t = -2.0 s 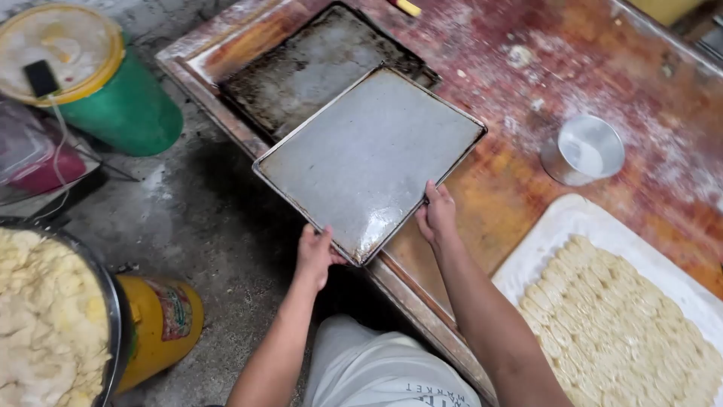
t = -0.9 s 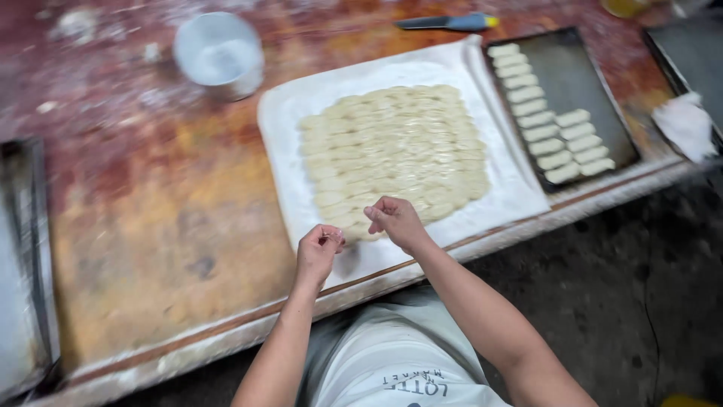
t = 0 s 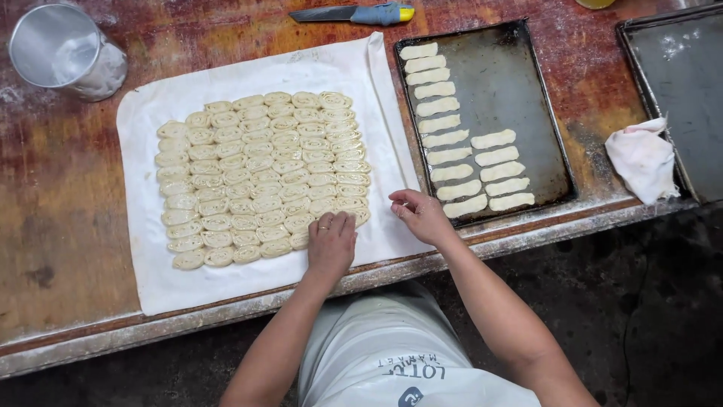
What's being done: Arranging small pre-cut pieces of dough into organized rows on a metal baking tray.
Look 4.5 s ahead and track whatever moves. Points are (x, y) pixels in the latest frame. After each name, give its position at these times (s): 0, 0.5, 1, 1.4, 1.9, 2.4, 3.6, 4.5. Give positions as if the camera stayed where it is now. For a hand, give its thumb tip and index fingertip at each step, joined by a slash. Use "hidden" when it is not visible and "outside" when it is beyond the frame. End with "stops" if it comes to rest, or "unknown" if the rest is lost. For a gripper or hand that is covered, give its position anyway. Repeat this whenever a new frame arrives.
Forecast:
oval dough piece: hidden (356, 215) (406, 190) (484, 123) stops
left hand: (355, 233)/(353, 218) (355, 228)/(351, 221) (402, 195)/(398, 187) (482, 125)/(480, 118) (489, 119)/(485, 114) (506, 146)/(485, 122) (478, 110)/(476, 104) (411, 164)/(400, 149)
right hand: (395, 207)/(391, 198) (364, 226)/(358, 219) (409, 195)/(407, 185) (496, 112)/(491, 110) (497, 120)/(491, 116) (490, 154)/(487, 114) (490, 105)/(487, 96) (439, 156)/(436, 140)

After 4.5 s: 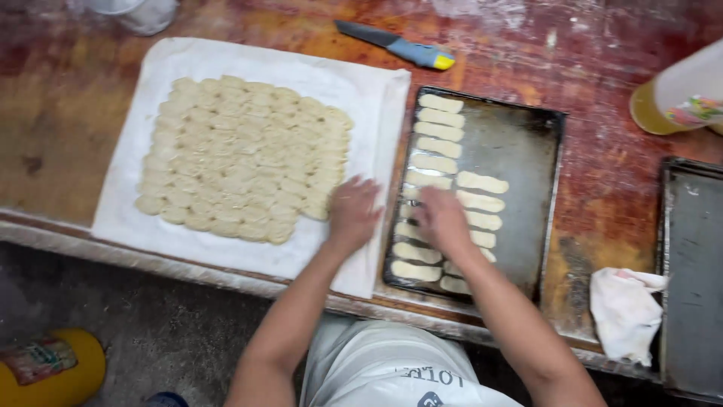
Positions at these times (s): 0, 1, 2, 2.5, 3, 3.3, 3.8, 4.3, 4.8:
oval dough piece: hidden hidden (328, 202) (385, 196) (485, 151) stops
oval dough piece: hidden hidden hidden hidden hidden hidden hidden (344, 219) (486, 140)
left hand: (383, 207)/(379, 187) (484, 168)/(484, 162) (316, 206)/(319, 198) (382, 203)/(381, 191) (486, 147)/(484, 144) (509, 165)/(493, 143) (353, 194)/(353, 185) (335, 218)/(336, 216) (489, 137)/(493, 132)
right hand: (415, 211)/(420, 194) (489, 166)/(488, 160) (338, 218)/(336, 209) (389, 204)/(391, 196) (501, 147)/(498, 145) (493, 177)/(499, 145) (394, 193)/(390, 178) (332, 231)/(330, 199) (502, 136)/(500, 128)

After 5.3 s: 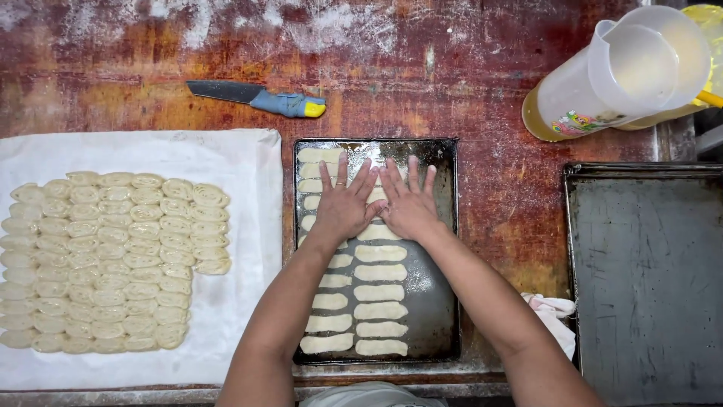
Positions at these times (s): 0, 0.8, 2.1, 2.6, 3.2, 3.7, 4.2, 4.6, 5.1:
oval dough piece: hidden (223, 253) (378, 156) (370, 155) stops
oval dough piece: hidden hidden hidden hidden (260, 272) (415, 201) (420, 150) (425, 153) (425, 148)
left hand: (388, 201)/(375, 172) (216, 271)/(215, 266) (391, 181)/(374, 153) (235, 247)/(234, 238) (254, 277)/(260, 267) (415, 206)/(415, 192) (418, 151)/(416, 147) (445, 175)/(427, 148) (299, 233)/(292, 218)
right hand: (383, 210)/(384, 173) (229, 270)/(224, 263) (382, 187)/(385, 152) (277, 234)/(270, 216) (228, 314)/(217, 275) (427, 206)/(423, 193) (433, 149)/(431, 145) (432, 182)/(434, 150) (348, 213)/(349, 190)

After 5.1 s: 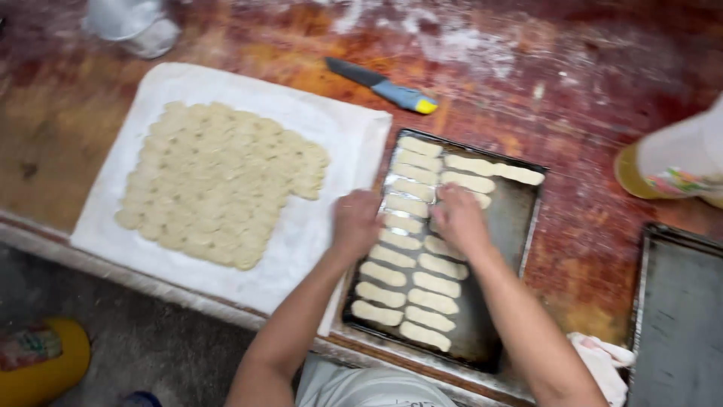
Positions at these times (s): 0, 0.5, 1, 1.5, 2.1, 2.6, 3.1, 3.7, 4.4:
oval dough piece: hidden (309, 218) (458, 216) (515, 188) stops
oval dough piece: hidden hidden hidden hidden hidden (316, 184) (335, 225) (501, 208) (512, 211)
left hand: (383, 214)/(383, 198) (302, 222)/(301, 224) (452, 222)/(455, 209) (514, 190)/(514, 183) (531, 217)/(517, 185) (299, 197)/(303, 188) (325, 227)/(328, 222) (504, 208)/(504, 203) (524, 239)/(510, 208)
right hand: (432, 209)/(439, 190) (325, 197)/(314, 188) (464, 224)/(465, 210) (525, 196)/(523, 187) (513, 219)/(525, 191) (319, 192)/(314, 180) (312, 234)/(310, 204) (518, 210)/(515, 204) (507, 240)/(518, 213)

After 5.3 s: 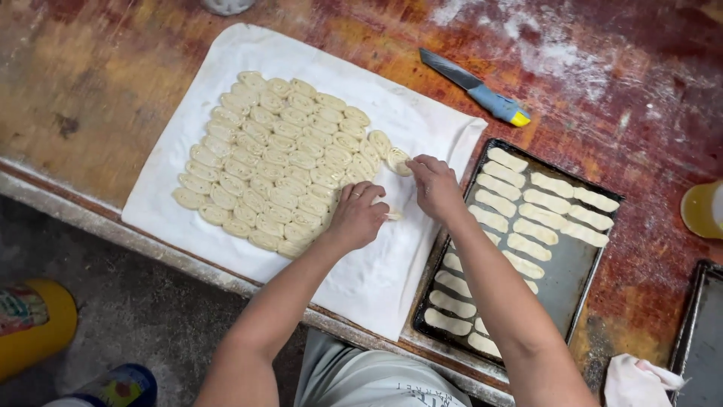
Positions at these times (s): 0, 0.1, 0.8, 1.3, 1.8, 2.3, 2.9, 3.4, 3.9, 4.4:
oval dough piece: (387, 213) (400, 215) (569, 245) (583, 250) (576, 248) stops
oval dough piece: (398, 162) (398, 162) (398, 162) (398, 162) (398, 162) (419, 145) (561, 266) (556, 259) (574, 266) (568, 263)
left hand: (388, 213)/(386, 209) (397, 216)/(397, 208) (577, 246)/(573, 243) (607, 285)/(585, 247) (396, 182)/(396, 169) (413, 142)/(413, 145) (556, 267)/(561, 258) (561, 265)/(558, 257) (599, 304)/(578, 264) (483, 287)/(483, 253)
right hand: (416, 183)/(406, 171) (417, 190)/(411, 172) (583, 247)/(580, 244) (581, 285)/(592, 251) (433, 201)/(433, 187) (421, 142)/(417, 141) (566, 266)/(565, 256) (563, 267)/(560, 261) (568, 296)/(580, 264) (507, 274)/(523, 251)

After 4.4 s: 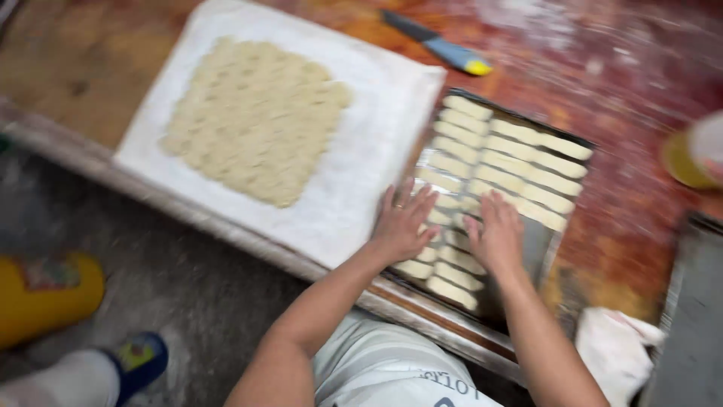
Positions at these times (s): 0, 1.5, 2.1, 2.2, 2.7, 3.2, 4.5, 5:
oval dough piece: hidden hidden hidden hidden hidden (311, 186) (509, 247) (531, 254)
left hand: (438, 229)/(438, 194) (527, 229)/(525, 225) (541, 258)/(538, 228) (542, 266)/(532, 230) (404, 215)/(403, 177) (289, 187)/(285, 186) (534, 279)/(520, 243) (389, 208)/(384, 186)
right hand: (466, 219)/(483, 197) (536, 232)/(533, 228) (524, 262)/(532, 232) (522, 266)/(535, 232) (436, 212)/(450, 188) (298, 192)/(298, 188) (517, 281)/(535, 249) (454, 230)/(481, 207)

